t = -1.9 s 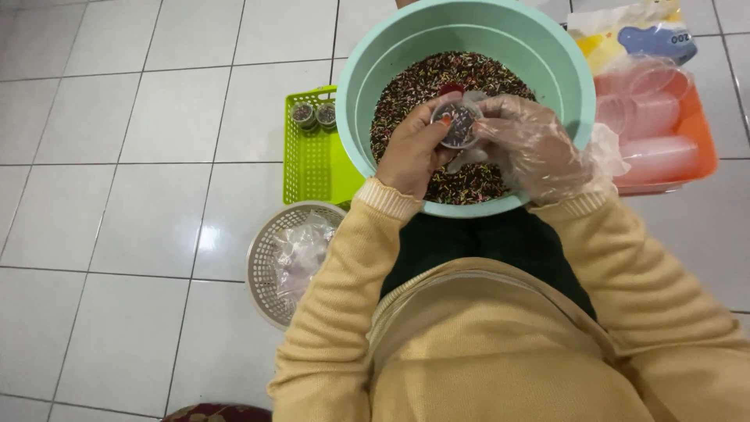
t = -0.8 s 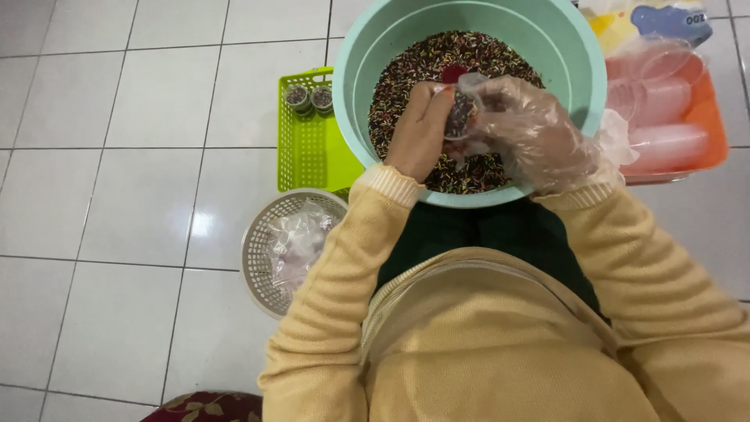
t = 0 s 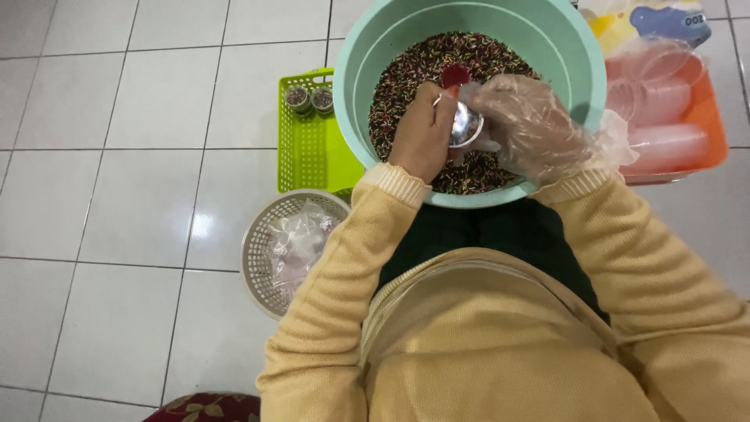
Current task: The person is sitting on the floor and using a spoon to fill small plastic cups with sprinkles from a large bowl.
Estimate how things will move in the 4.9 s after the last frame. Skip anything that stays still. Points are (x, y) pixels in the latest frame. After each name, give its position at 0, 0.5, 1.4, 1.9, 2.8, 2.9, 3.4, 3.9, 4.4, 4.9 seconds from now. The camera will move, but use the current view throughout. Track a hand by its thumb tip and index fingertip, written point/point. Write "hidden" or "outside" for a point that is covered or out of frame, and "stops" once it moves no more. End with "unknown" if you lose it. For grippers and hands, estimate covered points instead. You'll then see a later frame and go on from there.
small clear lidded plastic cup of sprinkles: (461, 121) (456, 117) (458, 100) (280, 65) (314, 108) (314, 109) (318, 101) (291, 80) hidden hidden
left hand: (450, 94)/(450, 108) (443, 91)/(450, 104) (441, 102)/(458, 82) (268, 77)/(268, 51) (314, 116)/(309, 113) (315, 119)/(311, 119) (315, 108)/(311, 110) (261, 119)/(251, 111) (385, 72)/(375, 46) (452, 86)/(445, 66)
right hand: (477, 111)/(475, 107) (484, 119)/(458, 109) (477, 110)/(468, 98) (539, 107)/(509, 94) (510, 135)/(503, 126) (524, 148)/(512, 140) (508, 142)/(499, 143) (593, 72)/(560, 46) outside (736, 51)/outside

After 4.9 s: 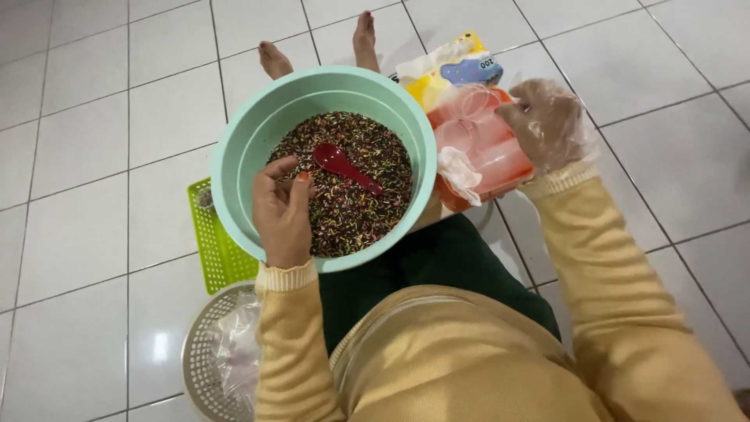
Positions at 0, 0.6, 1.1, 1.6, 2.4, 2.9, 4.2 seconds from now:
small clear plastic cup with hinged lid: hidden (487, 119) (522, 106) (429, 219) (404, 221) (391, 215) (280, 204)
crumpled white tissue: (458, 173) (458, 173) (458, 173) (458, 173) (410, 219) (393, 243) hidden
left hand: (305, 176)/(293, 161) (311, 181)/(305, 169) (366, 178)/(366, 149) (424, 197)/(441, 183) (381, 189)/(412, 174) (369, 193)/(397, 175) (235, 183)/(275, 163)
right hand: (505, 101)/(516, 93) (490, 114)/(498, 110) (521, 94)/(520, 95) (481, 159)/(475, 138) (409, 212)/(420, 245) (398, 237)/(380, 235) (424, 197)/(432, 185)

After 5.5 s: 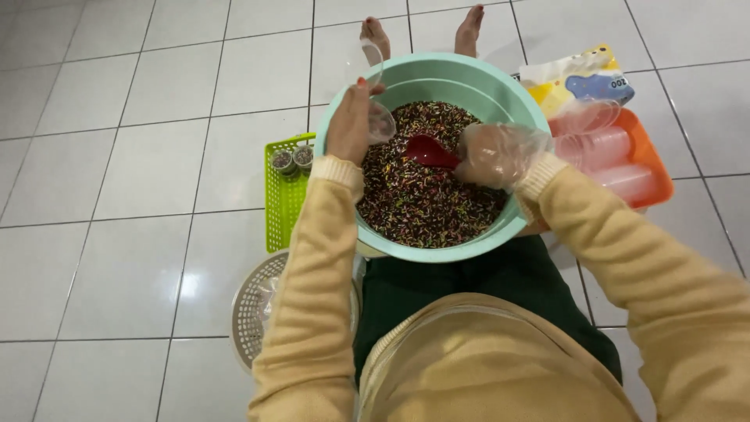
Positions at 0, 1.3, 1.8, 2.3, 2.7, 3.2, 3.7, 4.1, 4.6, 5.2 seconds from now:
small clear plastic cup with hinged lid: (376, 123) (376, 136) (378, 134) (382, 138) stops
red plastic spoon: (436, 155) (444, 122) (440, 124) (408, 115) (437, 129) (412, 114) (430, 129) (428, 112) (431, 119) (432, 110)
left hand: (361, 81)/(381, 89) (360, 105)/(371, 117) (361, 108)/(372, 113) (366, 109)/(377, 121) (365, 110)/(376, 118) (373, 112)/(383, 120) (365, 106)/(376, 115) (370, 111)/(380, 117) stops
right hand: (459, 162)/(463, 167) (476, 109)/(464, 109) (464, 120)/(453, 117) (444, 112)/(426, 96) (465, 122)/(445, 114) (449, 109)/(431, 107) (458, 124)/(442, 119) (460, 107)/(444, 107) (460, 114)/(445, 106) (464, 105)/(449, 104)

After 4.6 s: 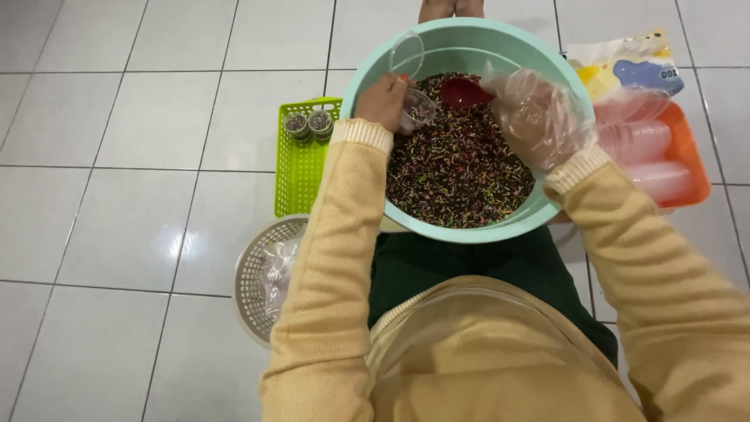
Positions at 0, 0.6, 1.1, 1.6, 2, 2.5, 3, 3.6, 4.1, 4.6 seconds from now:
red plastic spoon: (468, 94) (474, 83) (469, 107) (474, 90) (468, 78) (471, 97) (467, 78) (471, 89) (479, 74) (445, 62)
right hand: (503, 90)/(487, 80) (513, 80)/(495, 78) (505, 96)/(495, 87) (517, 89)/(497, 84) (506, 72)/(493, 69) (504, 88)/(490, 91) (487, 77)/(478, 81) (500, 68)/(518, 83) (506, 59)/(495, 65) (476, 43)/(468, 36)

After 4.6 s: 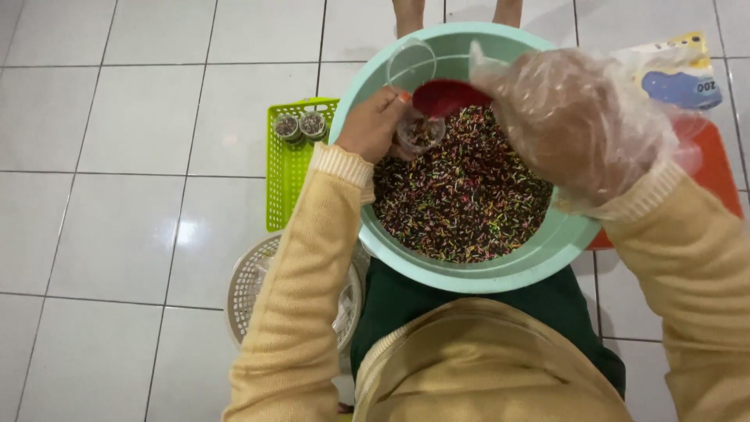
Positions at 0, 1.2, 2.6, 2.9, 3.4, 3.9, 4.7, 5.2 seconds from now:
red plastic spoon: (449, 97) (471, 93) (473, 87) (461, 120) (462, 91) (464, 114) (457, 87) (468, 128)
left hand: (406, 99)/(417, 110) (404, 100)/(414, 107) (401, 95)/(415, 104) (399, 92)/(411, 96) (401, 97)/(411, 100) (399, 94)/(411, 94) (400, 98)/(412, 104) (400, 95)/(412, 96)
right hand: (486, 78)/(477, 67) (493, 87)/(478, 83) (501, 74)/(489, 62) (487, 90)/(485, 95) (484, 82)/(481, 79) (498, 90)/(490, 88) (489, 75)/(488, 65) (489, 116)/(467, 117)

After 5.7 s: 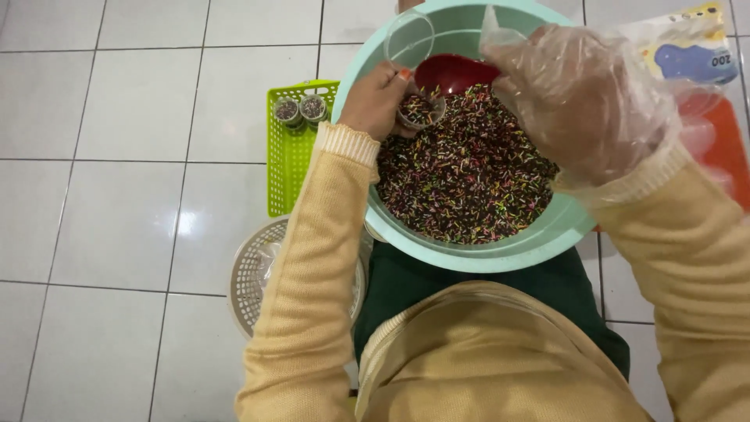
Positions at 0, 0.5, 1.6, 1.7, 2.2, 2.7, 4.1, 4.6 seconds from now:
small clear plastic cup with hinged lid: (422, 105) (417, 100) (419, 106) (420, 100) (416, 96) (415, 95) (412, 80) (415, 87)
red plastic spoon: (455, 74) (471, 84) (446, 78) (462, 59) (466, 102) (480, 74) (478, 84) (491, 80)
left hand: (407, 79)/(416, 82) (403, 72)/(414, 69) (402, 75)/(411, 83) (406, 70)/(416, 79) (400, 67)/(412, 71) (401, 71)/(405, 64) (393, 58)/(407, 61) (400, 67)/(411, 67)
right hand: (499, 72)/(493, 46) (503, 63)/(495, 47) (493, 78)/(481, 60) (511, 33)/(490, 35) (499, 79)/(502, 95) (517, 62)/(506, 75) (513, 78)/(499, 74) (529, 67)/(512, 70)

